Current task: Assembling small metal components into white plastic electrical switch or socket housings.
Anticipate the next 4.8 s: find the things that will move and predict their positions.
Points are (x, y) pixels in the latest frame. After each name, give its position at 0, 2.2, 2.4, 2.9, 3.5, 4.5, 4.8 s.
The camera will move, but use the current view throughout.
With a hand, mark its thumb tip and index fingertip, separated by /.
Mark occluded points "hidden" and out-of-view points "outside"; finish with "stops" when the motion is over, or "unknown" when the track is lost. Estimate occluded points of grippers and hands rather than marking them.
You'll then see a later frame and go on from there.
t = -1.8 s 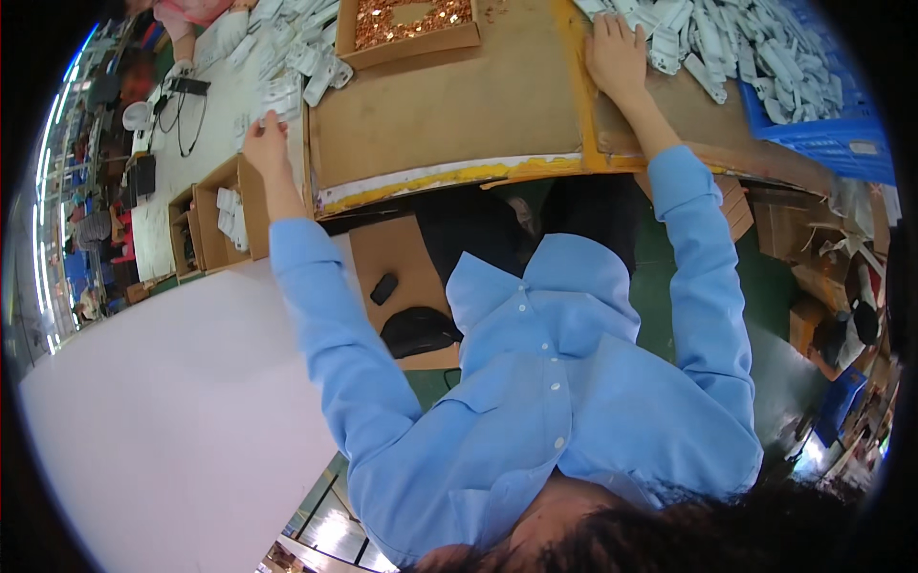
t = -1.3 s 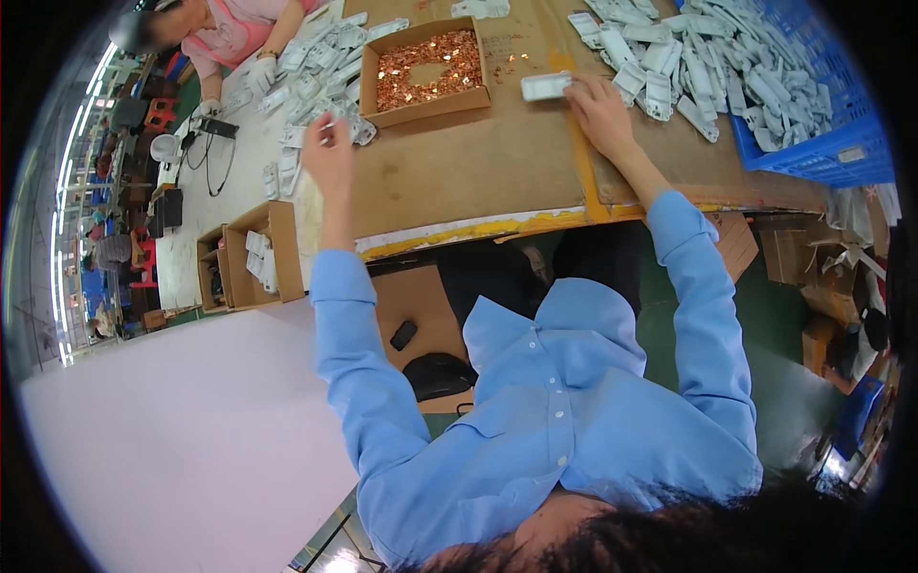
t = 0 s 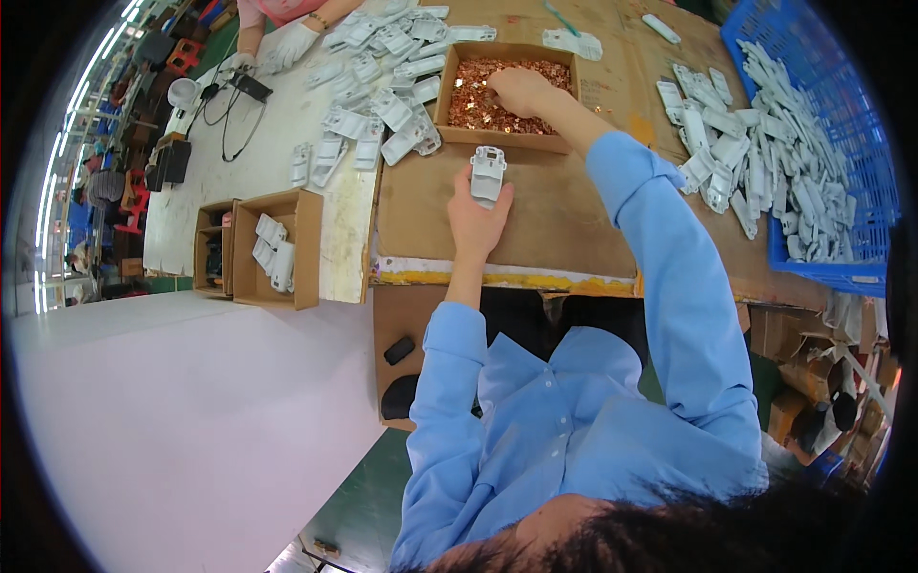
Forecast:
white plastic switch housing: (488, 173) (492, 173) (492, 171) (490, 169) (621, 349) (611, 344) (612, 344)
left hand: (509, 188)/(475, 167) (512, 187)/(480, 166) (513, 184)/(481, 162) (499, 177)/(487, 162) (627, 352)/(627, 303) (611, 351)/(617, 327) (608, 352)/(616, 326)
right hand: (498, 99)/(498, 96) (508, 98)/(503, 97) (513, 88)/(512, 86) (605, 191)/(601, 190) (639, 338)/(640, 332) (621, 346)/(634, 331) (617, 345)/(631, 328)

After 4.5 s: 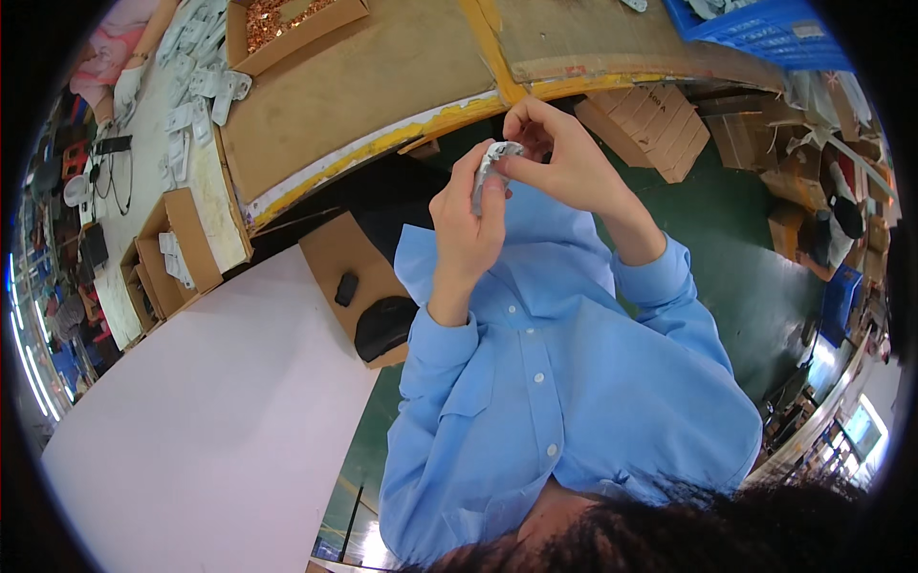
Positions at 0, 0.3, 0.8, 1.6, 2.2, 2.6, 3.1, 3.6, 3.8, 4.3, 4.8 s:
white plastic switch housing: (491, 168) (489, 167) (479, 163) (476, 164) (477, 162) (480, 164) (481, 170) (476, 172) (474, 173) (456, 163) (225, 129)
left hand: (495, 176)/(491, 146) (487, 178)/(485, 143) (476, 163)/(477, 143) (470, 169)/(474, 145) (478, 161)/(478, 147) (479, 164)/(483, 151) (481, 168)/(487, 151) (482, 175)/(480, 155) (480, 175)/(479, 156) (463, 164)/(458, 146) (229, 129)/(226, 137)
right hand: (504, 164)/(512, 140) (497, 164)/(505, 138) (494, 158)/(499, 137) (483, 161)/(492, 133) (486, 156)/(498, 138) (490, 157)/(504, 148) (492, 165)/(507, 155) (494, 167)/(502, 155) (487, 168)/(498, 155) (468, 150)/(477, 138) outside

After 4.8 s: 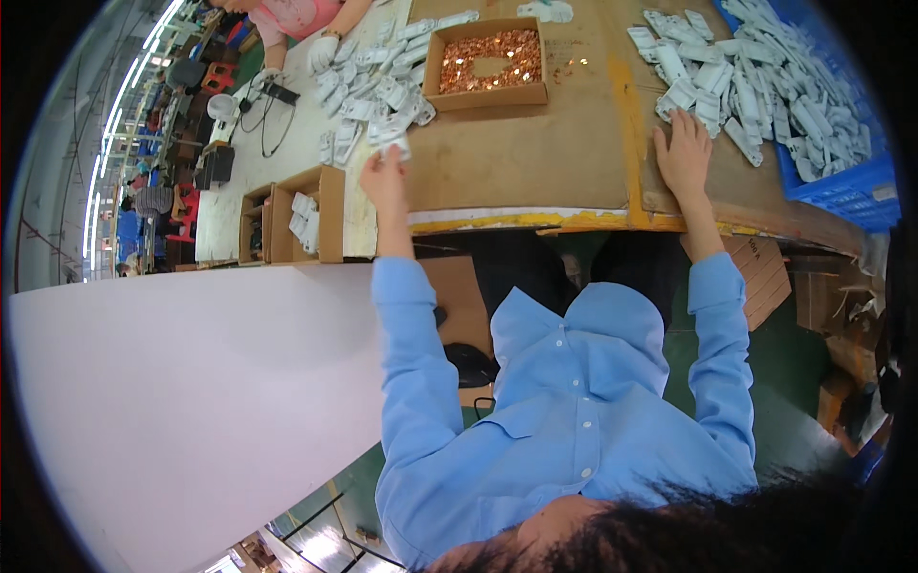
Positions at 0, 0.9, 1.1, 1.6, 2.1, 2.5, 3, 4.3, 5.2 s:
white plastic switch housing: (392, 143) (401, 118) stops
white plastic switch housing: hidden (551, 180) (509, 171) (458, 168) (459, 169) (460, 170) (461, 168) (461, 166) (557, 211)
left hand: (396, 145)/(389, 149) (566, 195)/(536, 149) (520, 182)/(490, 153) (474, 170)/(464, 163) (474, 172)/(462, 158) (474, 172)/(463, 159) (478, 172)/(468, 161) (478, 169)/(469, 157) (559, 227)/(572, 193)
right hand: (659, 128)/(674, 112) (566, 176)/(564, 175) (530, 167)/(528, 158) (479, 72)/(473, 70) (488, 64)/(484, 64) (494, 57)/(502, 51) (488, 61)/(497, 52) (487, 62)/(497, 54) (566, 200)/(573, 191)

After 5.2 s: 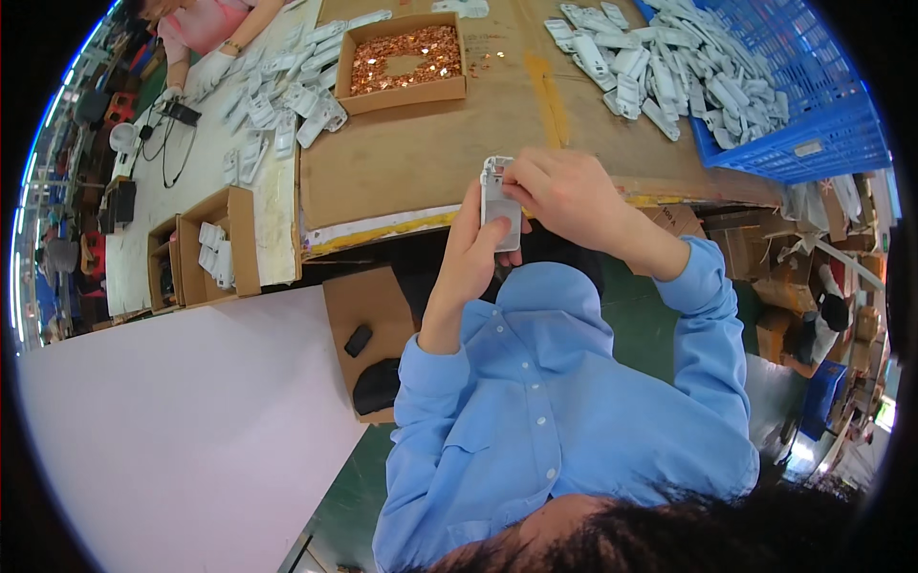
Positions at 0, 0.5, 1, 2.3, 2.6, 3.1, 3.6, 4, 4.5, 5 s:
white plastic switch housing: (499, 203) (523, 231) (526, 247) (519, 247) (517, 244) (516, 244) (473, 235) (279, 133) hidden hidden
left hand: (503, 219)/(511, 184) (528, 254)/(532, 205) (520, 240)/(537, 232) (522, 245)/(531, 243) (523, 245)/(528, 241) (522, 246)/(529, 243) (462, 237)/(462, 236) (275, 142)/(282, 151) (327, 139)/(305, 132) (441, 158)/(428, 140)
right hand: (510, 191)/(517, 181) (533, 223)/(540, 209) (539, 240)/(551, 224) (534, 240)/(542, 230) (535, 240)/(540, 226) (530, 241)/(539, 229) (524, 224)/(526, 205) (589, 81)/(601, 64) (580, 68)/(591, 59) (576, 50)/(583, 35)

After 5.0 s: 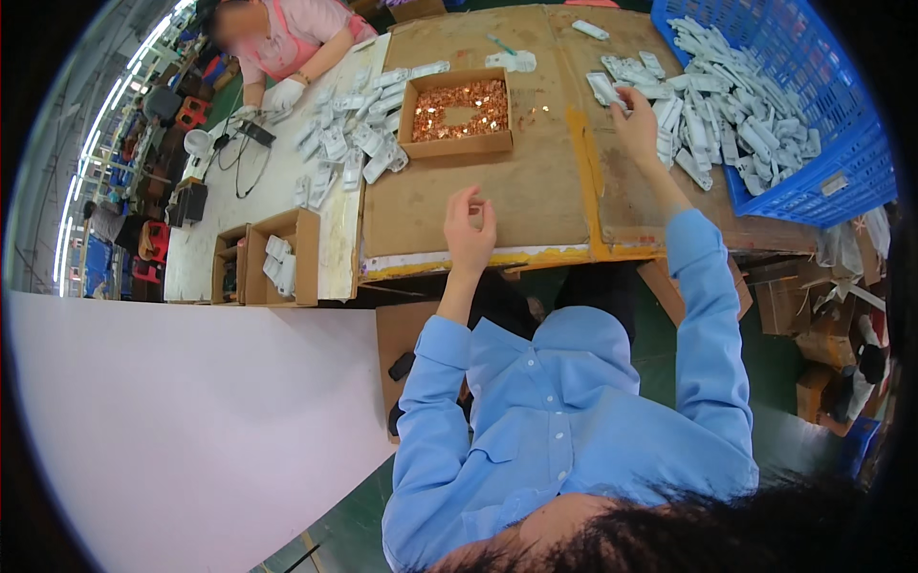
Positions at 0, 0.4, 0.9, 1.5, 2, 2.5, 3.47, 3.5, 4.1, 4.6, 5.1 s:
white plastic switch housing: (621, 100) (506, 196) (441, 177) (446, 181) (446, 181) (445, 180) (447, 181) (447, 181) (446, 181) (447, 180) (456, 179)
left hand: (489, 204)/(477, 186) (503, 207)/(497, 177) (454, 175)/(459, 173) (460, 180)/(464, 178) (459, 180)/(466, 177) (459, 179)/(465, 177) (459, 180)/(464, 176) (460, 180)/(464, 176) (459, 180)/(465, 177) (459, 179)/(464, 175) (451, 177)/(463, 170)
right hand: (614, 103)/(620, 87) (510, 184)/(509, 173) (460, 112)/(460, 108) (452, 122)/(451, 120) (451, 121)/(448, 122) (451, 120)/(449, 116) (452, 124)/(454, 118) (453, 124)/(454, 117) (461, 114)/(459, 107) (463, 117)/(466, 112) (490, 146)/(494, 143)

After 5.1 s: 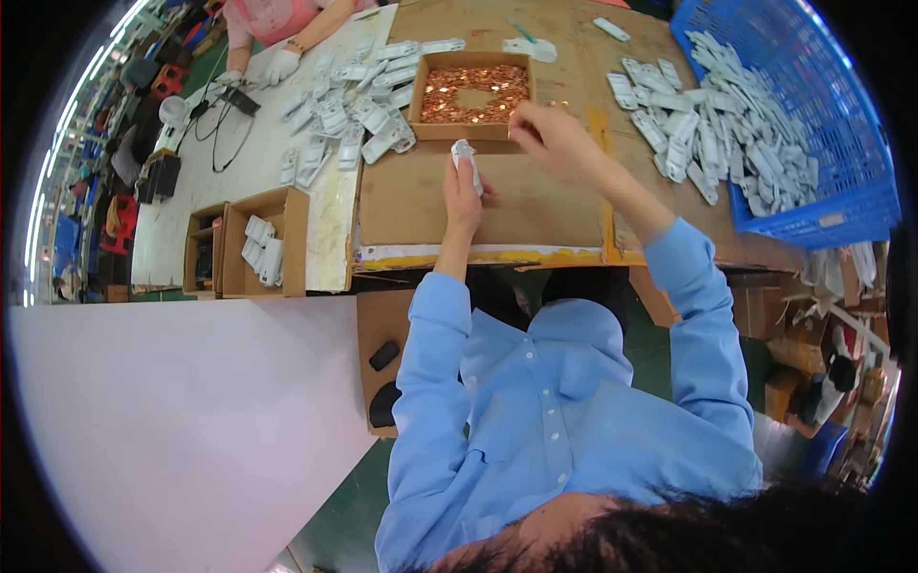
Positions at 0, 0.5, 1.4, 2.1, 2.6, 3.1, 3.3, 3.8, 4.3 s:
white plastic switch housing: (466, 165) (574, 259) (597, 287) (604, 291) (608, 318) (606, 351) (608, 353) (626, 354) (621, 340)
left hand: (462, 162)/(474, 156) (554, 226)/(585, 235) (592, 277)/(605, 262) (601, 280)/(609, 273) (604, 317)/(609, 311) (605, 348)/(610, 345) (608, 351)/(611, 349) (624, 353)/(628, 352) (618, 339)/(620, 340)
right hand: (517, 136)/(519, 133) (588, 243)/(593, 239) (611, 273)/(624, 255) (616, 285)/(626, 271) (612, 315)/(623, 308) (613, 348)/(622, 345) (614, 350)/(624, 347) (632, 352)/(642, 348) (628, 339)/(637, 336)

